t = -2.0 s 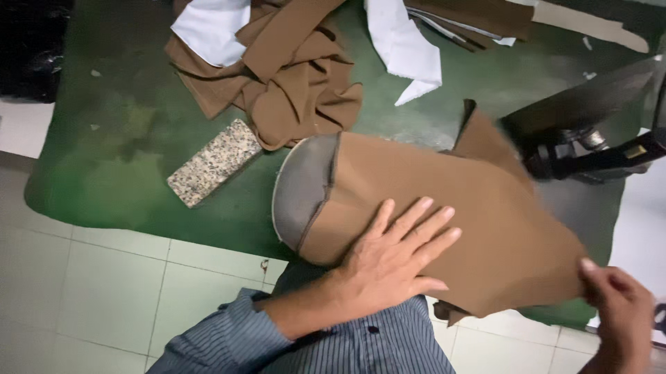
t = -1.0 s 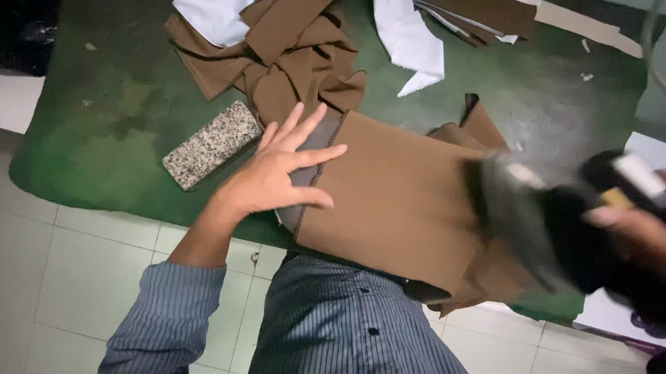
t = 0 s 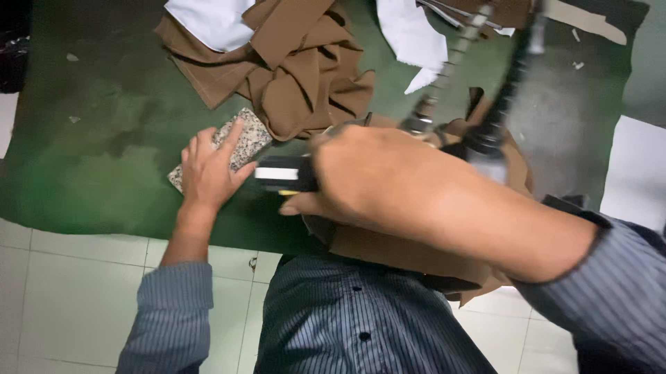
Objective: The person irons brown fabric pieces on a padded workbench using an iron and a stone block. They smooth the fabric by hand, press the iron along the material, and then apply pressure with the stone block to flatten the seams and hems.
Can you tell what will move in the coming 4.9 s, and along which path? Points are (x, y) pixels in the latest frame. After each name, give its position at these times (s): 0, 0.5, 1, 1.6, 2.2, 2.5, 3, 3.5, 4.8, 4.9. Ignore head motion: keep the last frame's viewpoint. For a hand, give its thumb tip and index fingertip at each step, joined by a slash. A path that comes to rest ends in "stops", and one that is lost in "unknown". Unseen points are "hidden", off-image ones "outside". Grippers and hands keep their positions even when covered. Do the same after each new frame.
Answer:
black and steel steam iron: (364, 171) (468, 212) (587, 245) (623, 112) (593, 100) (605, 105) stops
speckled stone block: (221, 151) (249, 172) (386, 202) (515, 216) (256, 165) (225, 169) (239, 166) stops
brown garment piece with stitched hem: (416, 234) (416, 234) (416, 234) (416, 234) (416, 234) (416, 234) (592, 197) (461, 0) (565, 127) (618, 93)
left hand: (250, 167)/(237, 121) (263, 173)/(238, 120) (395, 244)/(439, 196) (512, 256)/(562, 218) (272, 177)/(246, 130) (262, 170)/(256, 139) (439, 183)/(429, 173) unknown
right hand: (284, 211)/(340, 180) (368, 255)/(400, 215) (536, 251)/(566, 226) (604, 113)/(625, 99) (574, 127)/(600, 121) (543, 181)/(537, 164) outside (614, 5)/(573, 10) outside (631, 185)/(630, 193)

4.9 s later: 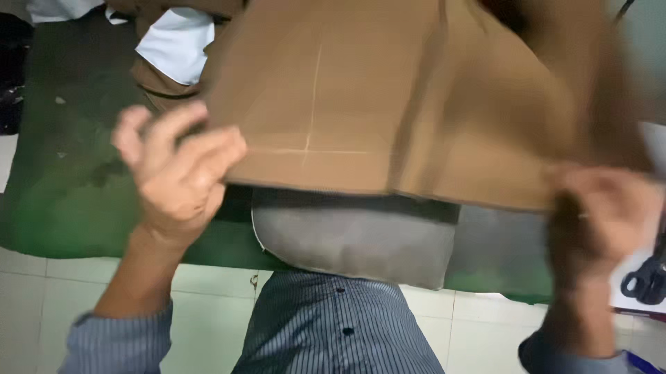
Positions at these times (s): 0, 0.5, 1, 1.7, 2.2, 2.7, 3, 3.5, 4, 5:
brown garment piece with stitched hem: (406, 104) (354, 161) (350, 159) (348, 159) (347, 151) (349, 154) stops
left hand: (228, 157)/(247, 154) (215, 204)/(241, 200) (243, 225)/(247, 219) (239, 225)/(235, 231) (288, 226)/(295, 216) (371, 249)/(370, 228) (373, 259)/(370, 227) (380, 264)/(378, 220) (323, 276)/(307, 223) (381, 258)/(362, 232)
right hand: (574, 183)/(573, 190) (492, 240)/(488, 231) (426, 257)/(436, 213) (383, 243)/(389, 237) (378, 226)/(409, 232) (464, 237)/(480, 240) (497, 210)/(496, 236) (440, 235)/(436, 221) (384, 244)/(381, 226) (383, 248)/(389, 224)

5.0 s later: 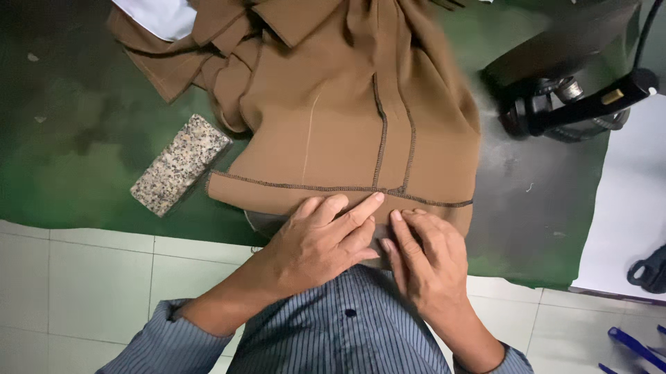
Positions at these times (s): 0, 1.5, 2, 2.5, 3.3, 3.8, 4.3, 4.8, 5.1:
black and steel steam iron: (565, 81) (559, 72) (484, 259) (434, 245) (408, 236) (406, 238) (350, 238) (309, 230) (299, 227)
left hand: (386, 250)/(366, 222) (374, 279)/(380, 216) (364, 308)/(382, 216) (327, 299)/(316, 209) (318, 279)/(293, 203) (322, 280)/(294, 207) (317, 282)/(293, 207) (296, 274)/(272, 202) (277, 265)/(258, 197)
right hand: (388, 239)/(396, 215) (575, 73)/(586, 79) (492, 295)/(539, 268) (441, 285)/(487, 249) (432, 275)/(477, 230) (430, 278)/(478, 239) (380, 274)/(422, 225) (351, 273)/(380, 213) (332, 276)/(374, 218)

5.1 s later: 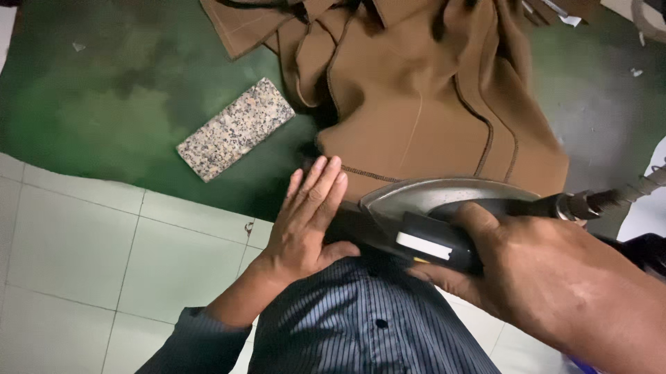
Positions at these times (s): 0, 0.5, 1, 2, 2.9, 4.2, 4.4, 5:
black and steel steam iron: (458, 223) (451, 218) (456, 216) (541, 251) (659, 211) (625, 161) stops
speckled stone block: (235, 129) (238, 124) (236, 120) (355, 196) (487, 225) (229, 113) stops
brown garment piece with stitched hem: (442, 119) (442, 119) (442, 119) (442, 119) (442, 119) (442, 119) (438, 131) (447, 134)
left hand: (358, 254)/(345, 178) (278, 138)/(257, 89) (256, 111)/(222, 61) (379, 239)/(426, 193) (500, 265)/(572, 227) (263, 123)/(244, 70) (268, 121)/(256, 80) (462, 268)/(495, 218)
right hand: (423, 275)/(469, 222) (409, 271)/(453, 221) (404, 276)/(452, 227) (494, 297)/(547, 266) (648, 206)/outside (560, 211)/(562, 200) (550, 206)/(556, 199) (555, 214)/(558, 229)

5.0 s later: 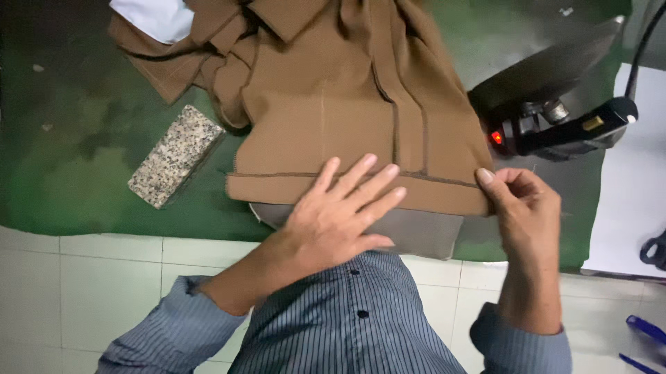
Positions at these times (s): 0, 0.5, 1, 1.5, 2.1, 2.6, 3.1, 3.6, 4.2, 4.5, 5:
black and steel steam iron: (552, 102) (552, 102) (552, 102) (552, 102) (552, 102) (547, 93) (470, 199) (388, 200) (336, 191) (318, 180) (290, 176)
brown garment piece with stitched hem: (364, 123) (382, 129) (379, 128) (379, 130) (379, 130) (376, 115) stops
left hand: (394, 245)/(406, 189) (405, 242)/(415, 189) (299, 195)/(291, 203) (301, 187)/(281, 205) (294, 194)/(306, 188) (295, 191)/(305, 183) (297, 190)/(299, 173) (292, 191)/(285, 161) (220, 138)/(232, 117) (171, 167)/(181, 152) (215, 165)/(186, 137)
right hand: (484, 172)/(492, 186) (497, 180)/(503, 177) (362, 271)/(365, 202) (353, 265)/(359, 197) (357, 268)/(359, 202) (553, 102)/(572, 88) (463, 244)/(499, 194) (372, 246)/(422, 203) (320, 232)/(375, 190) (284, 222)/(334, 188) (219, 237)/(262, 191)

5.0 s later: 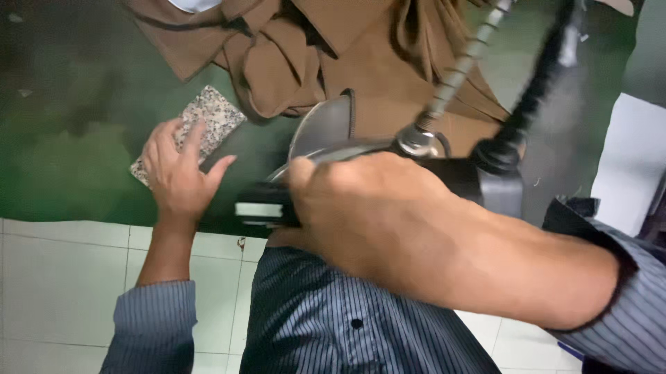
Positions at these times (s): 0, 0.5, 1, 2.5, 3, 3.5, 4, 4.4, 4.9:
black and steel steam iron: (359, 187) (382, 198) (431, 215) (505, 237) (537, 244) (594, 251) (574, 135) (572, 139) (594, 144)
speckled stone block: (189, 135) (187, 137) (182, 140) (321, 197) (384, 201) (459, 218) (500, 213) (393, 201) (227, 135)
left hand: (229, 155)/(201, 122) (224, 150)/(195, 104) (223, 149)/(193, 101) (339, 229)/(375, 189) (392, 239)/(436, 198) (462, 252)/(506, 208) (499, 236)/(550, 197) (397, 239)/(440, 194) (242, 161)/(222, 110)
right hand: (273, 247)/(322, 199) (309, 260)/(345, 211) (416, 270)/(460, 215) (460, 277)/(514, 245) (501, 277)/(547, 251) (579, 236)/(590, 233) (590, 133)/(607, 141) (583, 142)/(592, 156) (553, 221)/(558, 216)

